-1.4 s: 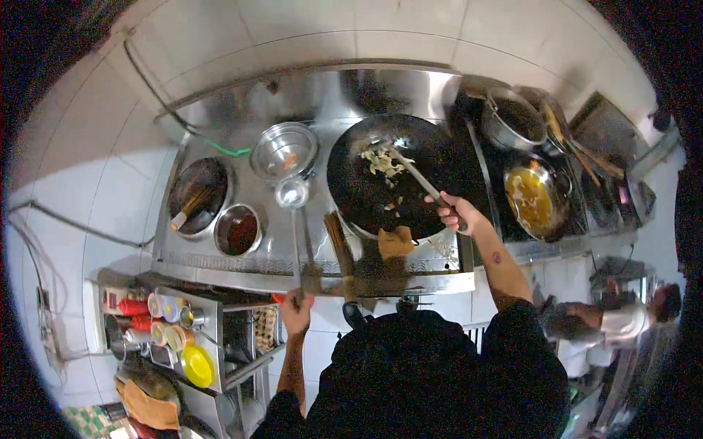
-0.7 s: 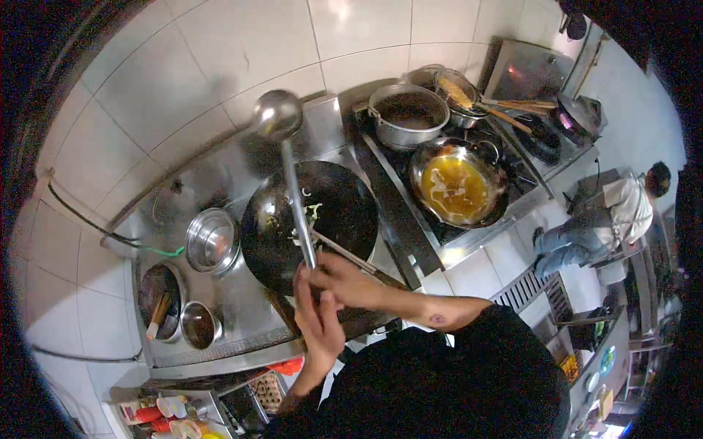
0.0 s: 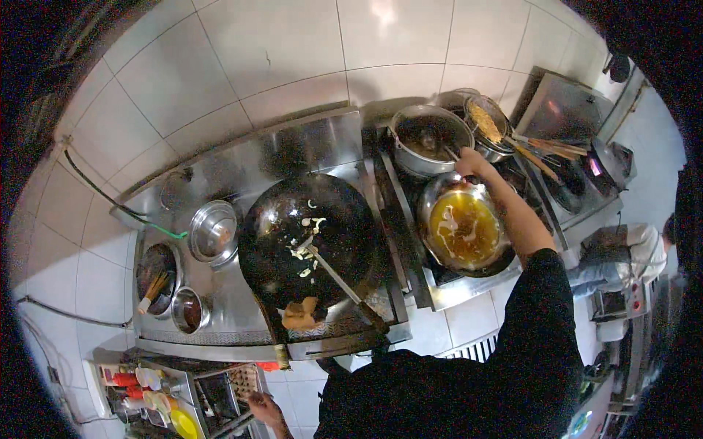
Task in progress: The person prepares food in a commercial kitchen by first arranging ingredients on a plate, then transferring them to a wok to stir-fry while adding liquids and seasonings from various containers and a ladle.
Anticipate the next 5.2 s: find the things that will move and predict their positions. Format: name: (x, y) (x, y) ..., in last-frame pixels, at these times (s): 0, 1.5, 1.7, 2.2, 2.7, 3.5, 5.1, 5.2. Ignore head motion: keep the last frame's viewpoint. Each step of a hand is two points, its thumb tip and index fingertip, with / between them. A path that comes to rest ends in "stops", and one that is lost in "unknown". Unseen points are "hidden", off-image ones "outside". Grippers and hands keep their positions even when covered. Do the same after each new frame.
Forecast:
long steel ladle: (446, 150) (403, 154) (359, 200) (314, 227) (309, 240) (455, 151) (441, 115) (432, 121)
left hand: (262, 393)/(255, 393) (285, 408)/(285, 406) (277, 411)/(283, 410) (279, 411)/(284, 413) (283, 389)/(285, 388) (370, 362)/(370, 353) (309, 412)/(313, 410) (314, 409)/(318, 407)
right hand: (456, 164)/(463, 162) (441, 143)/(441, 158) (393, 189)/(396, 200) (325, 227)/(327, 232) (355, 261)/(345, 244) (463, 158)/(466, 165) (477, 100)/(473, 111) (475, 104)/(466, 117)

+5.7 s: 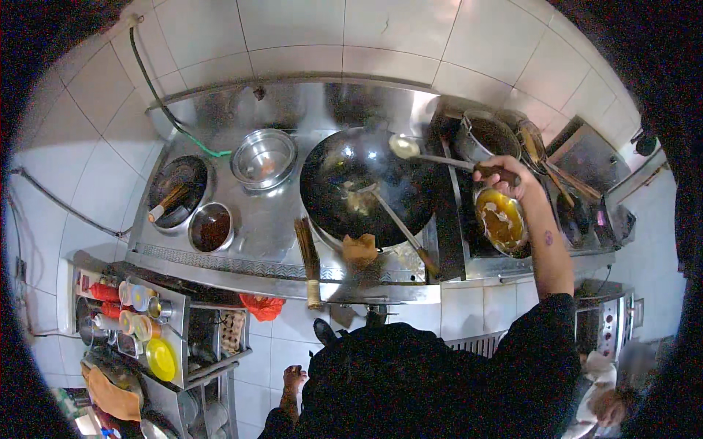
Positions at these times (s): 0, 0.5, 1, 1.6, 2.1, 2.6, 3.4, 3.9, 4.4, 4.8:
long steel ladle: (445, 160) (445, 191) (418, 151) (512, 137) (506, 144) (484, 139) (458, 148) (497, 149) (497, 149) (509, 127)
left hand: (294, 364)/(301, 366) (288, 368)/(297, 368) (293, 369)/(298, 371) (292, 367)/(294, 372) (297, 374)/(302, 378) (323, 286)/(331, 293) (358, 243)/(364, 246) (329, 291)/(336, 300) (311, 308)/(319, 311) (311, 312)/(317, 311)
right hand: (486, 162)/(481, 168) (469, 197)/(465, 194) (447, 187)/(443, 170) (520, 152)/(520, 156) (527, 152)/(522, 155) (523, 153)/(514, 152) (491, 196)/(489, 184) (519, 154)/(519, 159) (522, 145)/(517, 151) (555, 134)/(546, 137)

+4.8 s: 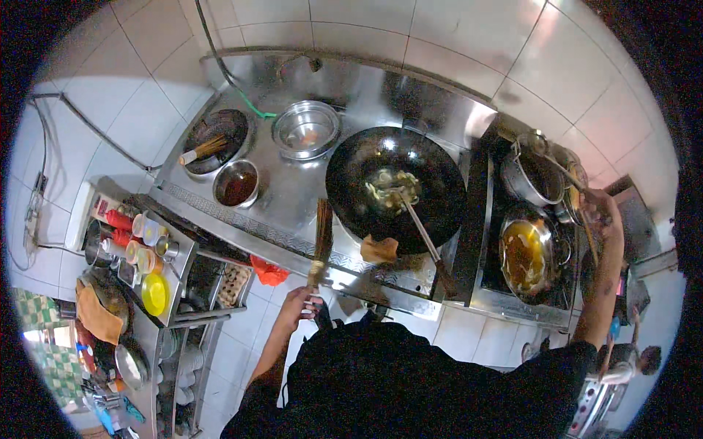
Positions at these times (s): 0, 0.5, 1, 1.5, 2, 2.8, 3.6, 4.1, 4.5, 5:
long steel ladle: (560, 168) (490, 188) (452, 194) (373, 203) (306, 220) (296, 219) stops
left hand: (309, 290)/(316, 291) (302, 286)/(309, 289) (308, 287)/(316, 289) (282, 290)/(290, 292) (239, 263)/(245, 268) (264, 149)/(264, 143) (309, 150)/(310, 152) (310, 153)/(315, 152) (311, 155)/(315, 154) (314, 162)/(316, 161)
right hand: (603, 191)/(593, 190) (530, 206)/(524, 205) (475, 245)/(478, 228) (404, 272)/(405, 251) (294, 265)/(308, 255) (307, 133)/(315, 127) (310, 154)/(315, 151) (306, 158)/(315, 155) (311, 165)/(325, 154) (302, 161)/(312, 160)

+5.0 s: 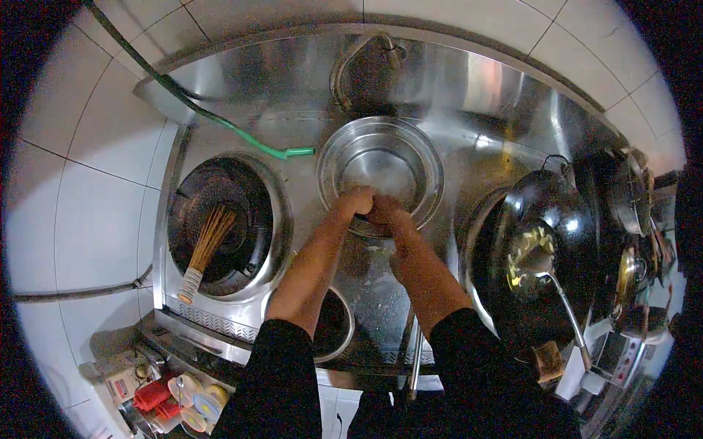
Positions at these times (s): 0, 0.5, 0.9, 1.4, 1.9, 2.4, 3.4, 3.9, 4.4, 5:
red squeeze bottle with label: (166, 409) (166, 409) (166, 409) (166, 409) (166, 409) (166, 409) (166, 409) (166, 409) (166, 385) outside
left hand: (367, 201)/(367, 197) (353, 172)/(350, 169) (327, 180)/(324, 177) (287, 332)/(286, 317) (304, 428)/(306, 424) (304, 435)/(303, 429) outside/(326, 438) outside (161, 387)/(156, 386) outside
right hand: (359, 214)/(368, 203) (352, 211)/(357, 203) (381, 158)/(385, 170) (376, 125)/(379, 141) (410, 116)/(413, 131) (529, 191)/(536, 186) (377, 173)/(382, 170) (512, 216)/(512, 210) (338, 417)/(322, 411) outside

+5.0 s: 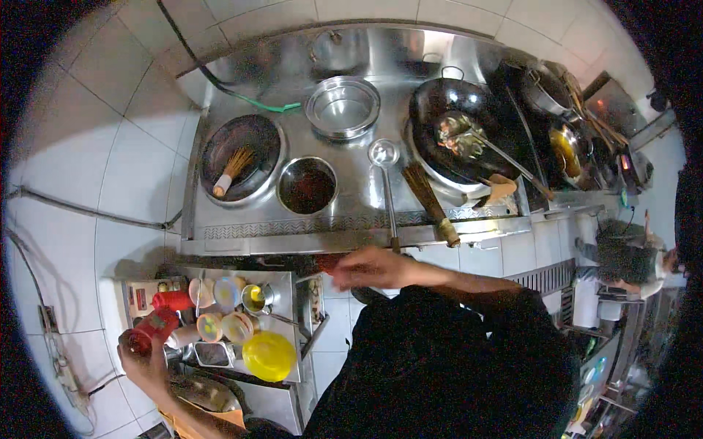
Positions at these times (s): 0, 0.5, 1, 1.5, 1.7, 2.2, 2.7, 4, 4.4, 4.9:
red squeeze bottle with label: (152, 329) (420, 201) (557, 50) (480, 64) (465, 86) (463, 86) (473, 70) (465, 81) (464, 87) (481, 83)
left hand: (158, 337)/(136, 331) (442, 217)/(416, 187) (444, 235)/(404, 220) (405, 377)/(398, 378) (425, 387)/(421, 389) (430, 381)/(427, 382) (430, 384)/(428, 384) (429, 375)/(426, 377) (427, 376)/(425, 377) (418, 357)/(413, 359)
right hand: (341, 285)/(334, 282) (452, 169)/(420, 184) (565, 40)/(548, 29) (462, 58)/(470, 53) (454, 73)/(462, 68) (450, 73)/(459, 68) (475, 53)/(482, 45) (461, 67)/(470, 61) (454, 74)/(462, 70) (479, 65)/(482, 67)

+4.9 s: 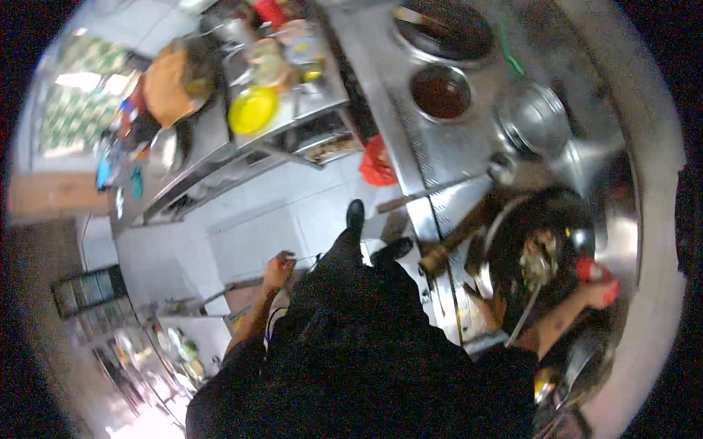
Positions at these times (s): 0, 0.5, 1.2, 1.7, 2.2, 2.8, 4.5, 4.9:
red squeeze bottle with label: (594, 278) (585, 250) (222, 7) (245, 11) (260, 26) stops
left hand: (293, 261)/(291, 257) (318, 182)/(320, 162) (229, 16)/outside (249, 13)/outside (272, 29)/(270, 11) (259, 127)/(254, 114) (355, 228)/(353, 218) (323, 221)/(320, 221)
right hand: (612, 272)/(610, 277) (604, 260)/(595, 247) (347, 80)/(333, 86) (389, 168)/(382, 169) (388, 236)/(380, 236) (414, 294)/(422, 303) (526, 350)/(531, 339) (514, 338)/(521, 334)

